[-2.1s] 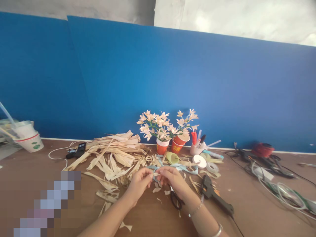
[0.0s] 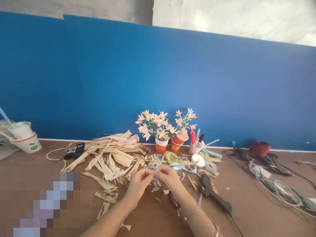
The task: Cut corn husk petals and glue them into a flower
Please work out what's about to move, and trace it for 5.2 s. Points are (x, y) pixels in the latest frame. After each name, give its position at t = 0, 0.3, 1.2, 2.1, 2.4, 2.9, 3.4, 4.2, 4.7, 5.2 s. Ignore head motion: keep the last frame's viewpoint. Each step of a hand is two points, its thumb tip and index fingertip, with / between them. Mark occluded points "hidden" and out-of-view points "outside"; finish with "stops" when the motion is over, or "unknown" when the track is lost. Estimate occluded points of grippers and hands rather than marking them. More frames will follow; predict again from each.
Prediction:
right hand: (153, 171)/(157, 176) (154, 170)/(158, 175) (155, 168)/(157, 176) (155, 172)/(158, 177) (155, 174)/(157, 178) (152, 177)/(157, 179) (153, 172)/(156, 178) (156, 169)/(157, 174) (157, 171)/(159, 176) (216, 192)/(212, 186)

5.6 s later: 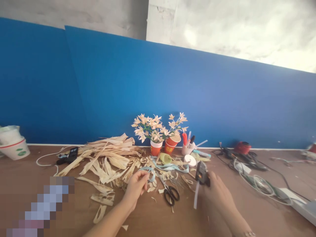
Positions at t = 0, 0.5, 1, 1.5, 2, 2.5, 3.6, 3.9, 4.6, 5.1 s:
black hot glue gun: (202, 175) (162, 178) (161, 180) stops
right hand: (205, 183)/(203, 178) (158, 181)/(160, 186) (158, 183)/(162, 188) stops

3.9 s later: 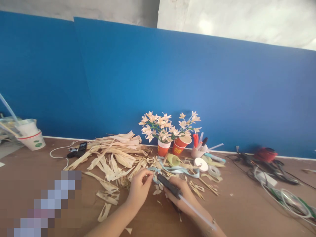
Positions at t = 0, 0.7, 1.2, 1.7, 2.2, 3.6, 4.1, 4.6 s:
black hot glue gun: (170, 186) (170, 186) (171, 186) (170, 187) (207, 183) (213, 194) stops
left hand: (151, 175)/(154, 178) (151, 175)/(154, 179) (152, 175)/(154, 179) (152, 175)/(154, 179) (150, 171)/(150, 174) (156, 179)/(156, 181) (156, 180)/(158, 184) (158, 178)/(157, 182)
right hand: (166, 189)/(169, 193) (167, 189)/(168, 193) (166, 189)/(170, 193) (167, 191)/(169, 195) (215, 194)/(209, 184) (163, 177)/(158, 179) (164, 178)/(159, 178) (168, 173)/(162, 168)

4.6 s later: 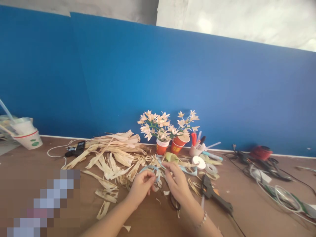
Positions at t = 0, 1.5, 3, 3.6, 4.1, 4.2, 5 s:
right hand: (166, 171)/(161, 166) (163, 171)/(162, 176) (158, 174)/(158, 176) (160, 176)/(158, 178) (161, 174)/(159, 173) (162, 172)/(160, 170) (160, 170)/(160, 173)

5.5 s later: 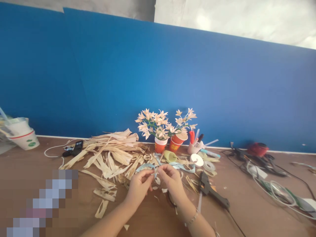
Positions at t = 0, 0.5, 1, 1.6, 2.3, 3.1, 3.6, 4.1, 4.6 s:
black hot glue gun: (207, 188) (207, 188) (207, 188) (207, 188) (204, 185) (174, 179) (165, 185) stops
left hand: (157, 176)/(155, 173) (156, 178)/(156, 178) (151, 177)/(153, 182) (155, 178)/(155, 180) (156, 175)/(154, 180) (152, 172)/(151, 178) stops
right hand: (158, 168)/(159, 172) (157, 169)/(158, 173) (155, 171)/(156, 176) (158, 169)/(159, 173) (213, 187)/(209, 183) (169, 181)/(170, 182) (162, 186)/(162, 188) stops

